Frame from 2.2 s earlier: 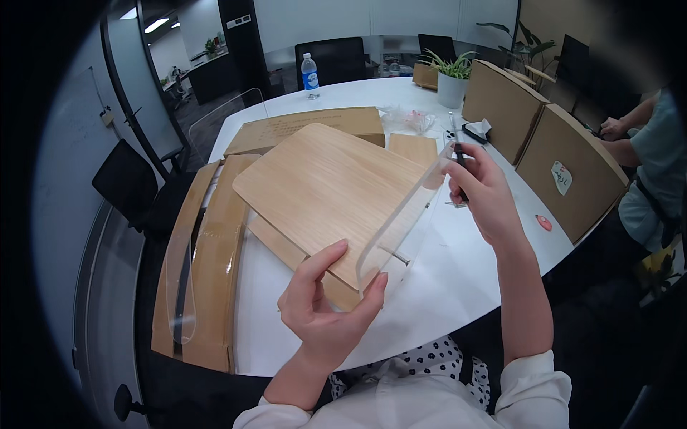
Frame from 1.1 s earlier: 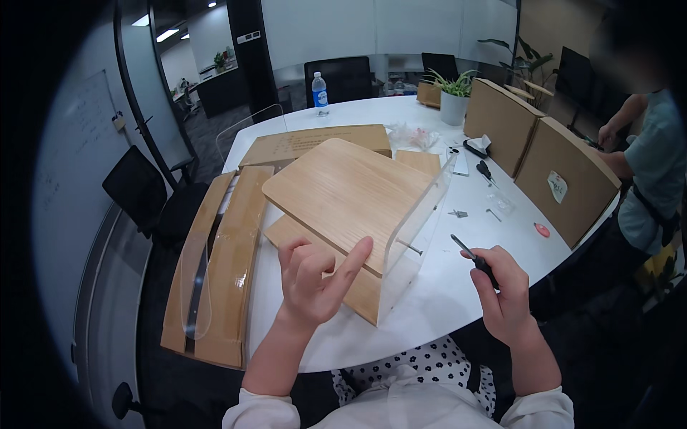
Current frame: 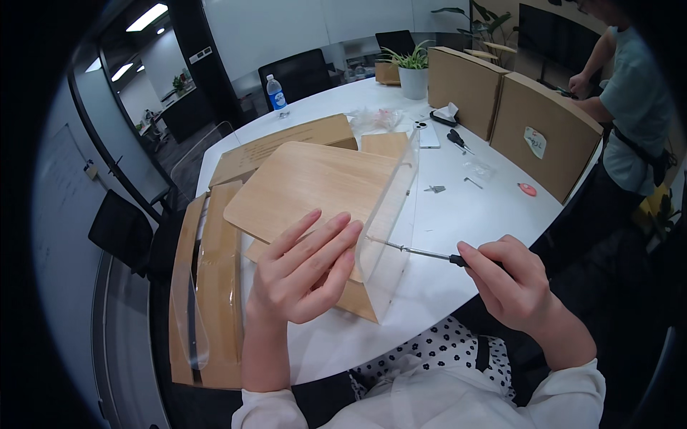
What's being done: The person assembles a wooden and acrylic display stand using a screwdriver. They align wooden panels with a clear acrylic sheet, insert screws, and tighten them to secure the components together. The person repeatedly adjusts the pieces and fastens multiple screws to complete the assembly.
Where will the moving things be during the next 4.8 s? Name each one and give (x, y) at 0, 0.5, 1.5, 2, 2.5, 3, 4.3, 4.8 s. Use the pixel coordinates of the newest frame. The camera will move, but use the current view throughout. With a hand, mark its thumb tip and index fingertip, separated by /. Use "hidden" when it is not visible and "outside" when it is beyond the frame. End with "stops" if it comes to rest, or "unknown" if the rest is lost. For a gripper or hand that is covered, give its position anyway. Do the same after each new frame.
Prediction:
black-handled screwdriver: (458, 260) (458, 263) (435, 278) (429, 264) (422, 272) (419, 261) (418, 256) (415, 255)
wood and clear acrylic display stand: (308, 214) (315, 212) (344, 203) (335, 207) (322, 205) stops
metal screw: (390, 245) (390, 241) (378, 249) (370, 248) (373, 245) (367, 242) (371, 240) (365, 238)
left hand: (343, 249)/(338, 259) (358, 256)/(363, 244) (338, 258)/(351, 249) (332, 259)/(343, 249) (324, 257)/(339, 245) (325, 253)/(338, 242) (324, 254)/(335, 239) (322, 249)/(336, 235)
right hand: (473, 263)/(463, 243) (483, 271)/(466, 249) (442, 281)/(450, 274) (443, 285)/(446, 276) (447, 272)/(441, 273) (429, 267)/(437, 267) (447, 261)/(445, 248) (425, 273)/(428, 275)

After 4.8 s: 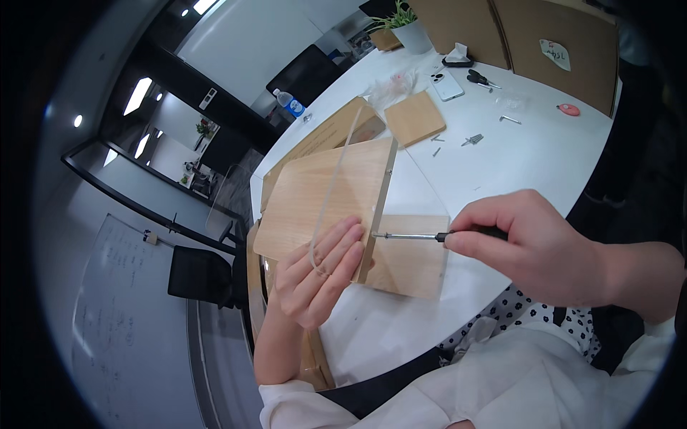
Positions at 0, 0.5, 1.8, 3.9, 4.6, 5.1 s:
right hand: (457, 257)/(464, 255) (465, 246)/(468, 239) (486, 230)/(480, 227) (478, 243)/(482, 239) (476, 237)/(477, 242) (456, 231)/(476, 238)

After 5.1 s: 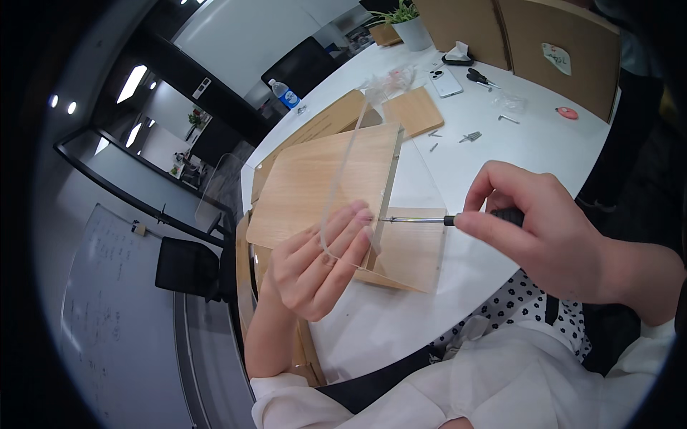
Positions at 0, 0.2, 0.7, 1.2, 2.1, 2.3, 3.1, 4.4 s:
black-handled screwdriver: (450, 220) (457, 236) (446, 218) (449, 229) (448, 219) stops
left hand: (355, 243)/(359, 222) (369, 239)/(358, 225) (362, 241)/(358, 224) (348, 243)/(360, 221) stops
right hand: (462, 225)/(481, 233) (489, 236)/(488, 238) (452, 214)/(478, 230) (471, 232)/(483, 234) (461, 222)/(466, 226) (452, 219)/(467, 232) (449, 216)/(462, 227) (484, 221)/(460, 204)

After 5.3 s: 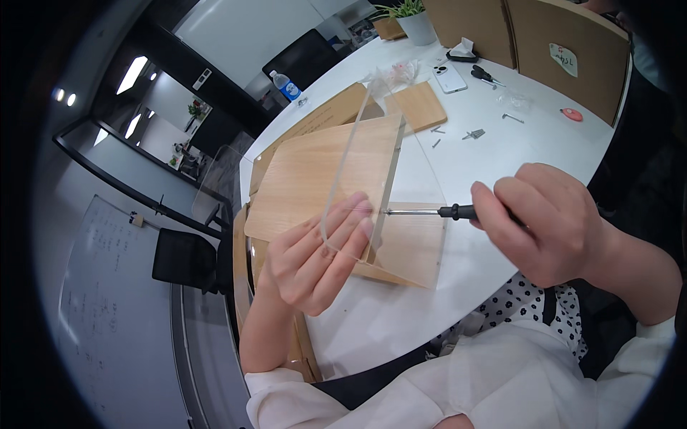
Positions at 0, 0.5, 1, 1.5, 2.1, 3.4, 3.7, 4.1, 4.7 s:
black-handled screwdriver: (456, 212) (449, 210) (450, 207) (453, 208) (452, 211) (438, 207) (439, 209) (439, 211) (448, 213)
right hand: (487, 212)/(488, 200) (467, 216)/(479, 232) (473, 217)/(480, 216) (475, 211)/(476, 197) (458, 219)/(468, 212) (443, 210)/(463, 214) (449, 218)/(456, 225) (479, 226)/(459, 203) (465, 224)/(475, 223)

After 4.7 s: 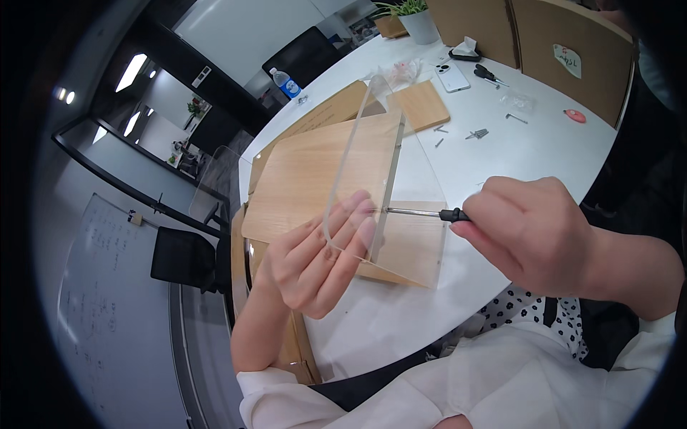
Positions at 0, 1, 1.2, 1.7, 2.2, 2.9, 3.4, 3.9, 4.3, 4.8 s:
black-handled screwdriver: (454, 216) (443, 206) (443, 208) (439, 214) (444, 211) (463, 203) (518, 180) (459, 277) (430, 281) (449, 274)
wood and clear acrylic display stand: (325, 192) (326, 191) (325, 191) (325, 191) (326, 189) (307, 208) (315, 223) (328, 211) (327, 206) (339, 212)
left hand: (351, 230)/(359, 213) (346, 228)/(357, 210) (344, 227)/(356, 210) (349, 226)/(357, 210) (349, 225)/(361, 209) (348, 230)/(354, 217) (283, 243)/(227, 206) (265, 240)/(247, 244) (271, 235)/(251, 234) (278, 242)/(254, 243)
right hand: (471, 227)/(481, 226) (454, 202)/(462, 227) (451, 208)/(463, 227) (472, 223)/(478, 218) (454, 219)/(474, 224) (465, 216)/(478, 208) (508, 194)/(508, 187) (424, 287)/(444, 263) (407, 275)/(426, 267) (428, 266)/(443, 260)

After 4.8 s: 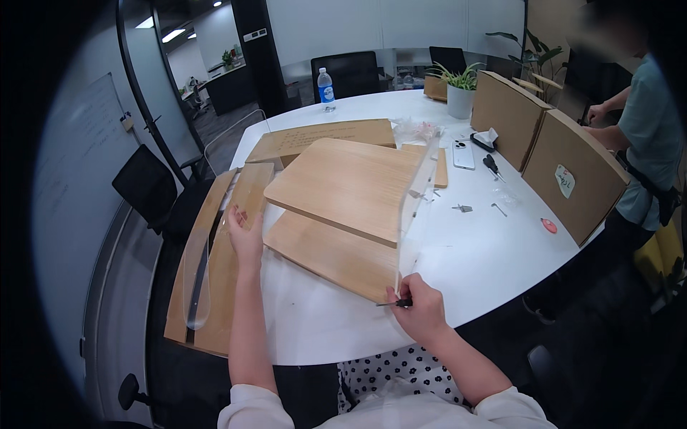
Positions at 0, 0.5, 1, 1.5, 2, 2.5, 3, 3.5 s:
black-handled screwdriver: (403, 302) (449, 287) (455, 256) (433, 208) (419, 189) (453, 194) (454, 174) (455, 159)
wood and clear acrylic display stand: (330, 214) (359, 216) (361, 208) (342, 216) (341, 210) (338, 235) (336, 226) (349, 235)
left hand: (258, 214)/(235, 205) (252, 244)/(222, 230) (251, 253)/(244, 235) (286, 327)/(261, 307) (316, 351)/(275, 326) (248, 321)/(229, 293) (240, 306)/(235, 279) (215, 318)/(222, 294)
right hand: (387, 289)/(402, 289) (437, 275)/(451, 250) (447, 249)/(448, 226) (418, 203)/(413, 191) (404, 185)/(406, 170) (437, 194)/(435, 185) (442, 183)/(439, 174) (446, 162)/(448, 167)

